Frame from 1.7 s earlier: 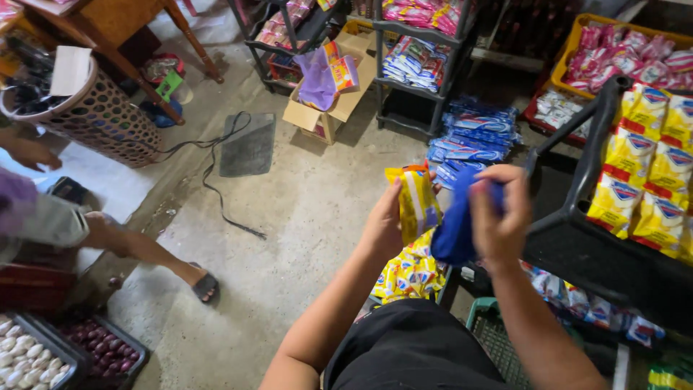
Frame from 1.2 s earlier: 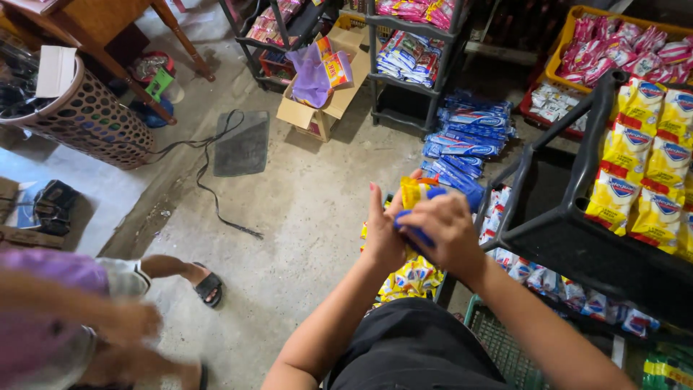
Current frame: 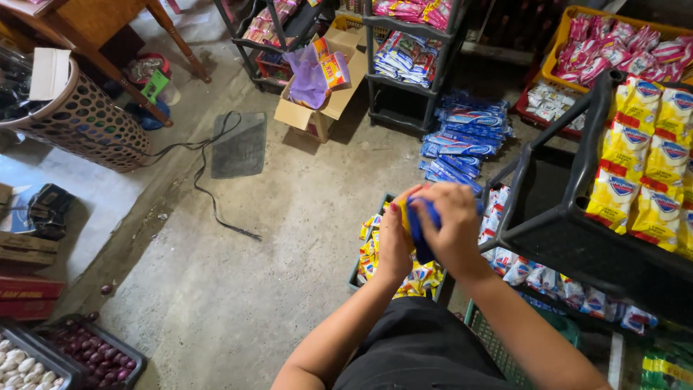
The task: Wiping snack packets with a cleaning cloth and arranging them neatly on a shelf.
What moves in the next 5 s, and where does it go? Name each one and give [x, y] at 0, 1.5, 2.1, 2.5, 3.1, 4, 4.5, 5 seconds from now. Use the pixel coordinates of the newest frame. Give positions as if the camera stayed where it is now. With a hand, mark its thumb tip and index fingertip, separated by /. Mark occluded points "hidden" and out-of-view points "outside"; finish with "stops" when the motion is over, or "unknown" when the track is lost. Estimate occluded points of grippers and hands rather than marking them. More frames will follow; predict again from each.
blue cleaning cloth: [422, 227] [411, 233] [407, 237] [424, 232] [434, 234] [448, 245] [410, 222] [455, 227]
strip of yellow Safeguard packets: [404, 211] [388, 209] [384, 211] [388, 217] [390, 220] [401, 218] [397, 222] [399, 223]
left hand: [391, 205]/[418, 188] [366, 194]/[407, 183] [357, 196]/[397, 181] [375, 196]/[386, 176] [371, 198]/[384, 182] [393, 197]/[410, 179] [377, 196]/[412, 191] [382, 193]/[397, 176]
right hand: [413, 208]/[418, 198] [390, 207]/[396, 201] [396, 219]/[401, 216] [415, 201]/[420, 198] [416, 231]/[413, 206] [424, 201]/[420, 191] [406, 194]/[414, 195] [449, 178]/[459, 166]

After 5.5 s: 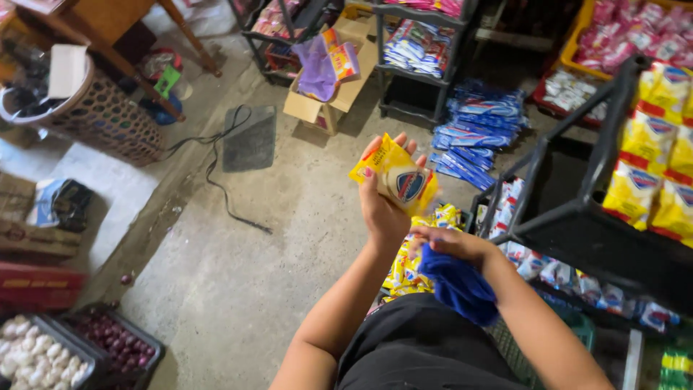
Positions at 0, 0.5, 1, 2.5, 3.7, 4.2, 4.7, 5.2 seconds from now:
blue cleaning cloth: [457, 282] [500, 261] outside outside outside outside outside outside
strip of yellow Safeguard packets: [396, 179] [487, 186] outside [683, 146] outside outside outside outside
left hand: [368, 170]/[382, 138] [414, 184]/[419, 150] [582, 291]/[594, 234] [673, 195]/[681, 190] outside outside outside [620, 264]/[655, 241]
right hand: [425, 243]/[400, 240] [546, 204]/[514, 197] outside outside outside outside outside outside

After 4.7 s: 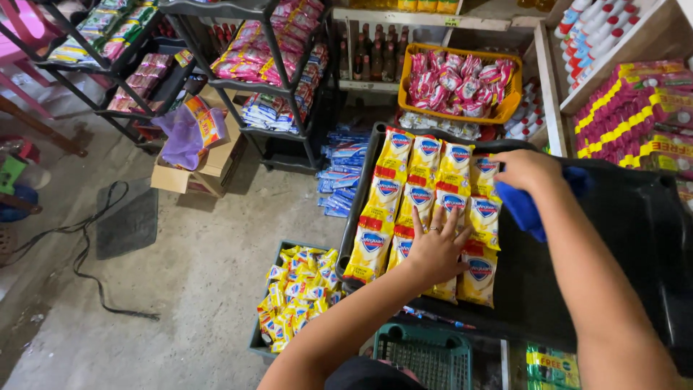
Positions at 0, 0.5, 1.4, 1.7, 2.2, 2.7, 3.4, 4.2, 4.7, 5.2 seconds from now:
blue cleaning cloth: [526, 206] [631, 335] [499, 312] [423, 335] [320, 335] [326, 340] [325, 305] [314, 305] [296, 303] [282, 327]
strip of yellow Safeguard packets: hidden hidden hidden hidden hidden [299, 261] [304, 267] [283, 287] [272, 269] [249, 301]
left hand: [470, 269]/[470, 226] [395, 319]/[410, 294] [276, 376]/[265, 369] outside [234, 375]/[226, 370] [285, 316]/[274, 318] [308, 307]/[308, 309] [297, 312]/[301, 288] [266, 273]/[272, 246] [229, 294]/[262, 269]
right hand: [495, 181]/[490, 160] [612, 296]/[593, 250] [525, 299]/[503, 254] [429, 333]/[408, 292] [301, 316]/[299, 285] [307, 325]/[314, 302] [322, 282]/[337, 275] [298, 305]/[298, 296] [296, 262]/[294, 257] [272, 281]/[271, 282]

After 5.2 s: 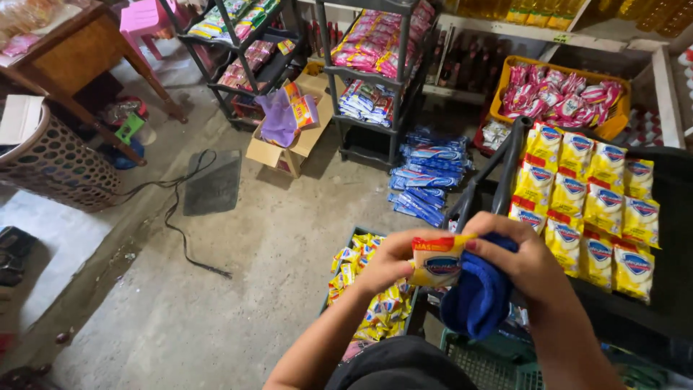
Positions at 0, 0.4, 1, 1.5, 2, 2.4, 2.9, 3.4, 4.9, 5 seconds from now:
blue cleaning cloth: [479, 290] [407, 237] [390, 257] [396, 257] [391, 260] [387, 254] [393, 294] [417, 292] [402, 234] [394, 226]
strip of yellow Safeguard packets: [437, 260] [400, 196] [377, 249] [378, 251] [376, 248] [375, 250] [368, 226] [391, 233] [380, 225] [376, 240]
left hand: [424, 249]/[445, 233] [390, 207]/[424, 193] [355, 222]/[396, 219] [369, 225]/[399, 224] [358, 227]/[385, 211] [365, 228]/[396, 224] [337, 218]/[366, 190] [358, 232]/[335, 178] [343, 209]/[390, 212] [348, 211]/[396, 226]
right hand: [471, 244]/[466, 245] [401, 224]/[419, 205] [373, 225]/[379, 216] [383, 217]/[388, 211] [385, 222]/[389, 217] [375, 221]/[380, 215] [365, 257]/[375, 228] [407, 251]/[402, 241] [345, 270]/[357, 268] [357, 241]/[366, 238]

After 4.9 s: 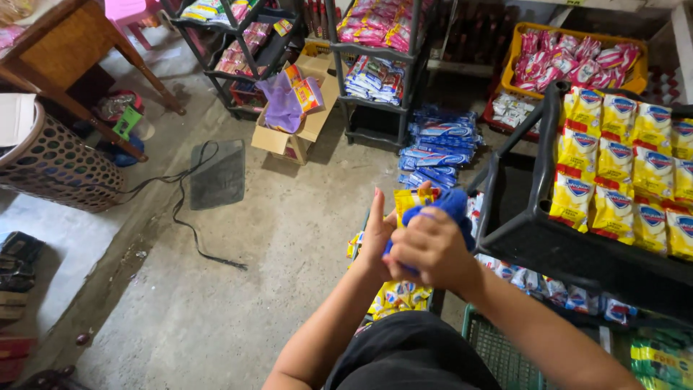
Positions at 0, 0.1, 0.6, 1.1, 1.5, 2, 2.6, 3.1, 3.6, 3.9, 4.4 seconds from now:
blue cleaning cloth: [446, 217] [438, 208] [480, 269] [469, 252] [421, 233] [424, 237] [455, 232] [448, 264] [462, 282] [477, 279] [408, 231]
strip of yellow Safeguard packets: [412, 208] [408, 224] [409, 218] [416, 209] [410, 230] [405, 226] [408, 238] [419, 225] [411, 241] [421, 240] [401, 235]
left hand: [373, 194]/[423, 194] [377, 195]/[429, 208] [401, 214]/[420, 180] [428, 253]/[439, 224] [390, 200]/[428, 208] [402, 204]/[425, 198] [393, 207]/[413, 195] [393, 214]/[423, 226] [417, 239]/[425, 215] [422, 230]/[442, 215] [393, 217]/[414, 212]
right hand: [388, 257]/[400, 254] [398, 226]/[408, 223] [440, 233]/[428, 210] [428, 194]/[424, 186] [397, 238]/[406, 225] [405, 233]/[415, 237] [437, 223]/[443, 213] [431, 233]/[427, 216] [430, 248]/[423, 239] [441, 228]/[438, 228] [395, 222]/[403, 216]

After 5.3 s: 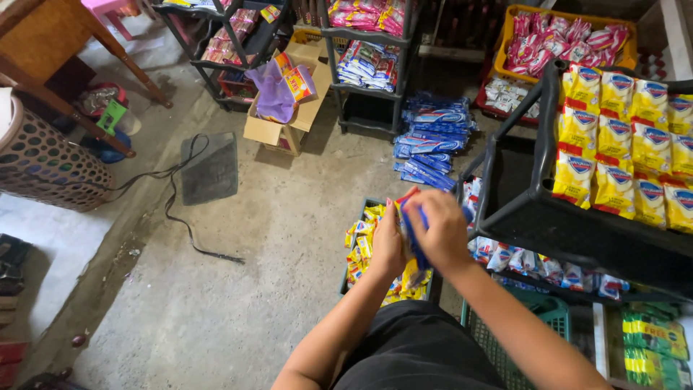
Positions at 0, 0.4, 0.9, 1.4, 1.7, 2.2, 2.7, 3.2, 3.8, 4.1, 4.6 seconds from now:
blue cleaning cloth: [418, 230] [411, 237] [413, 236] [428, 232] [427, 234] [428, 233] [441, 214] [509, 313] [556, 315] [689, 314] outside
strip of yellow Safeguard packets: [404, 217] [403, 207] [405, 215] [407, 223] [410, 213] [422, 200] [411, 205] [425, 194] [595, 244] outside outside
left hand: [388, 201]/[413, 191] [386, 202]/[415, 190] [387, 205]/[419, 196] [391, 205]/[416, 192] [391, 197]/[416, 184] [405, 193]/[427, 178] [401, 192]/[419, 181] [412, 177]/[424, 157] [555, 232]/[568, 199] [596, 270]/[603, 239] [668, 262]/[670, 223]
right hand: [411, 201]/[416, 202] [404, 207]/[409, 206] [401, 214]/[408, 211] [413, 200]/[419, 200] [433, 198]/[435, 200] [418, 214]/[423, 210] [407, 239]/[407, 232] [473, 262]/[465, 245] [600, 269]/[574, 260] outside outside

